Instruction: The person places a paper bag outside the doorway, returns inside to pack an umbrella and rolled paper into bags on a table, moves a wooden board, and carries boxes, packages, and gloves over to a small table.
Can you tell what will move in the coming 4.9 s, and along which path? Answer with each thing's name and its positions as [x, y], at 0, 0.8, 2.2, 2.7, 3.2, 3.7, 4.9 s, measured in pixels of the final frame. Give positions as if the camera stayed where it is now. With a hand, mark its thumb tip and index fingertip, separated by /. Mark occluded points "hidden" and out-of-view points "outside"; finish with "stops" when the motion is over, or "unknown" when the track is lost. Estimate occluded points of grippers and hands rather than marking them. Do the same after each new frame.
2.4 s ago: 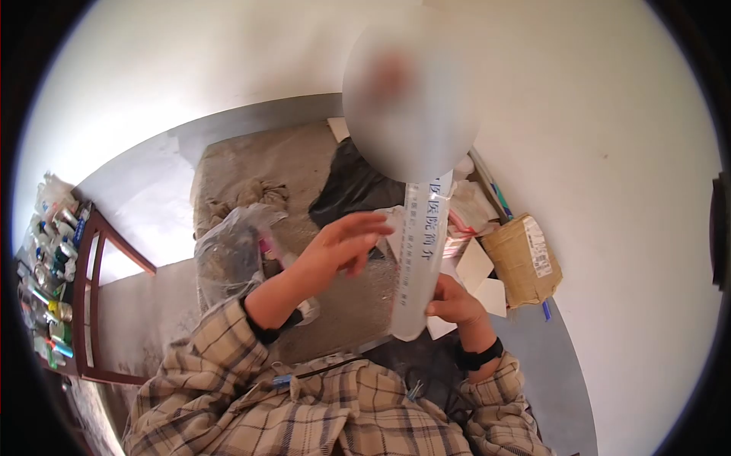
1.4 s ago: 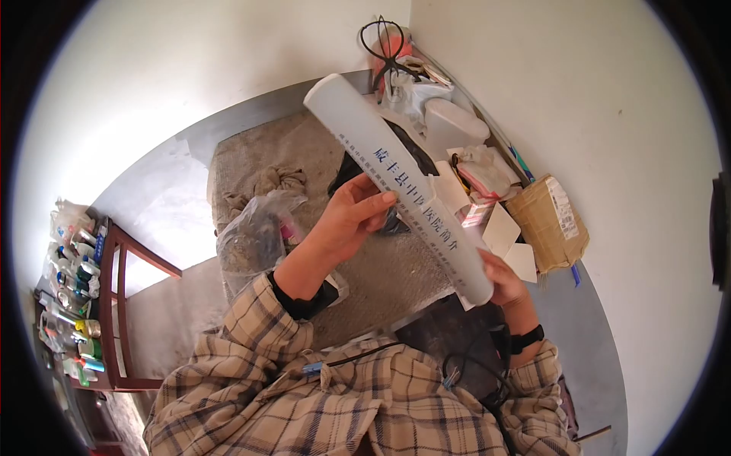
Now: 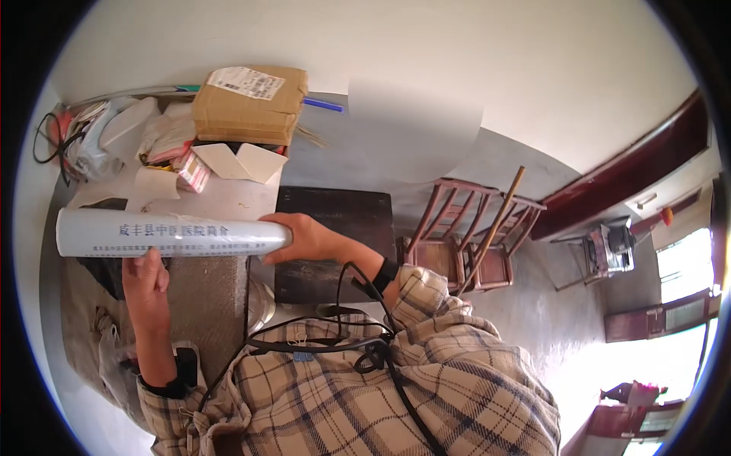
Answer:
rolled white paper with blue print: [171, 234] [474, 138] [241, 174] [181, 281] [174, 287] [189, 277] [169, 299]
clear plastic bag with books: [117, 359] [117, 359] [142, 389] [157, 406] [153, 406] [158, 393] [168, 391]
snakeskin-pattern folding umbrella: [145, 403] [145, 403] [145, 403] [145, 403] [145, 403] [145, 403] [161, 387]
left hand: [149, 249]/[144, 236] [175, 303]/[171, 294] [165, 424]/[124, 415] [167, 437]/[158, 446] [192, 402]/[171, 410] [194, 386]/[174, 385] [179, 408]/[176, 411]
right hand: [270, 260]/[261, 217] [434, 209]/[430, 206] [305, 232]/[299, 223] [218, 280]/[223, 270] [217, 296]/[207, 278] [221, 294]/[206, 273] [182, 383]/[177, 373]

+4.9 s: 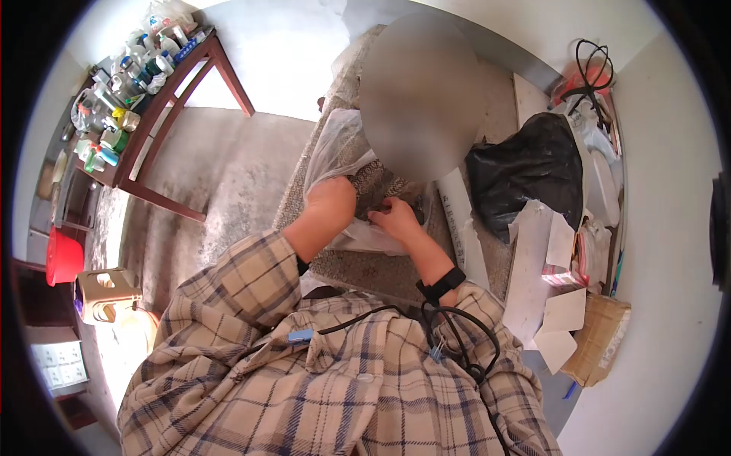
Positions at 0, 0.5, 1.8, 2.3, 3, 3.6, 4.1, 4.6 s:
clear plastic bag with books: [363, 188] [365, 188] [370, 221] [372, 197] [374, 169] stops
snakeskin-pattern folding umbrella: [375, 188] [378, 188] [407, 131] [398, 163] [483, 264] [550, 242] [532, 194] [568, 242]
blue plaid folding umbrella: hidden hidden hidden [529, 237] [471, 335] [459, 338] [597, 295] [557, 309]
left hand: [342, 199]/[338, 189] [346, 215]/[335, 198] [335, 132]/[357, 143] [279, 177]/[326, 164] [436, 294]/[438, 290] [488, 263]/[527, 219] [483, 251]/[493, 184] [482, 348]/[505, 284]
right hand: [371, 211]/[380, 204] [365, 237]/[362, 228] [410, 174]/[418, 150] [518, 190]/[497, 196] [490, 304]/[486, 284] [472, 316]/[515, 285] [535, 331]/[585, 304] [531, 335]/[537, 266]

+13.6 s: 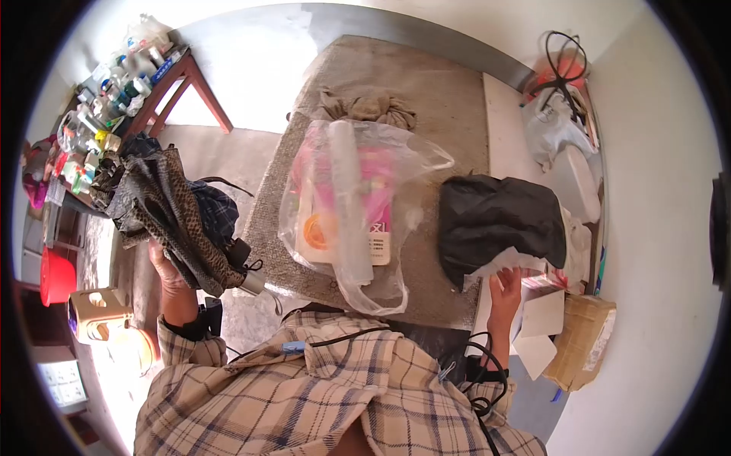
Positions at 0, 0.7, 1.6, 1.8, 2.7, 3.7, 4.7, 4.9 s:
snakeskin-pattern folding umbrella: hidden [146, 239] [117, 196] [138, 228] [352, 443] [388, 443] [430, 444] [430, 444]
blue plaid folding umbrella: hidden [204, 247] hidden hidden [365, 445] hidden hidden hidden
small dark wooden table: [440, 348] [440, 348] [440, 348] [440, 348] [440, 348] [440, 348] [424, 365] [421, 371]
right hand: [496, 273]/[509, 264] [468, 300]/[474, 289] [254, 345]/[265, 342] [227, 340]/[244, 333] [315, 445]/[336, 446] [389, 436]/[381, 453] [435, 414]/[430, 406] [430, 417]/[425, 410]

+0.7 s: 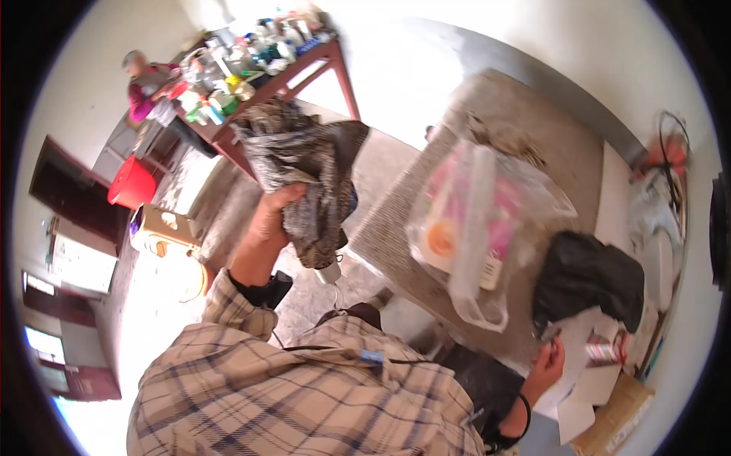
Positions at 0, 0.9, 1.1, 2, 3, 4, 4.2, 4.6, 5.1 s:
snakeskin-pattern folding umbrella: [299, 171] [250, 133] [265, 168] [366, 447] outside outside stops
blue plaid folding umbrella: [347, 205] hidden hidden [374, 455] hidden hidden hidden hidden outside
small dark wooden table: [482, 382] [482, 382] [482, 382] [482, 382] [482, 382] [459, 403] [453, 408] [452, 413] [460, 412]
left hand: [303, 185]/[313, 165] [249, 137]/[265, 137] [265, 178]/[284, 174] outside [482, 379]/[488, 374] [510, 381]/[501, 371] [506, 390]/[497, 382] [505, 381]/[497, 380] [517, 389]/[504, 392]
right hand: [548, 344]/[555, 336] [337, 318]/[349, 320] [316, 302]/[336, 302] [335, 434]/[354, 443] outside [445, 455]/[444, 446] [439, 455]/[438, 448] outside outside

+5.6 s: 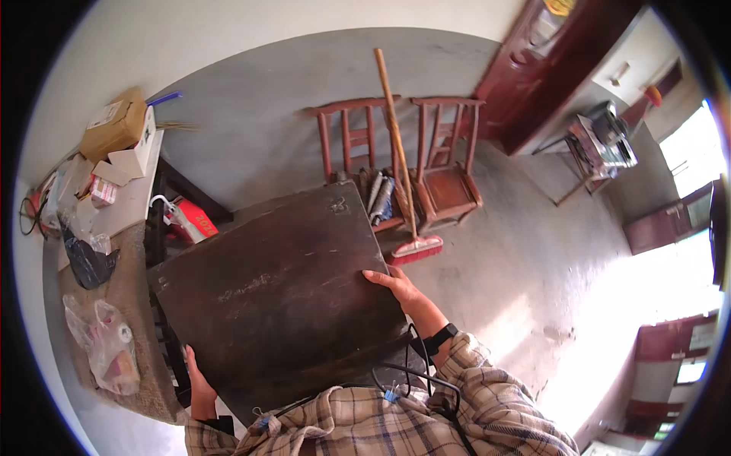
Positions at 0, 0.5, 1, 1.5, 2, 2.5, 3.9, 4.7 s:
small dark wooden table: [280, 296] [368, 339] [537, 318] [600, 259] [580, 220] [551, 223] [531, 225] hidden
left hand: [187, 344]/[205, 333] [230, 380]/[254, 363] [436, 321]/[438, 315] [557, 207]/[551, 219] [552, 186]/[547, 199] [535, 194]/[517, 202] [440, 373]/[441, 376] [280, 427]/[271, 422]
right hand: [368, 269]/[363, 264] [466, 323]/[448, 310] [585, 324]/[573, 319] [615, 291]/[609, 285] [602, 250]/[593, 250] [575, 248]/[565, 251] [531, 235]/[528, 228] [338, 221]/[339, 219]

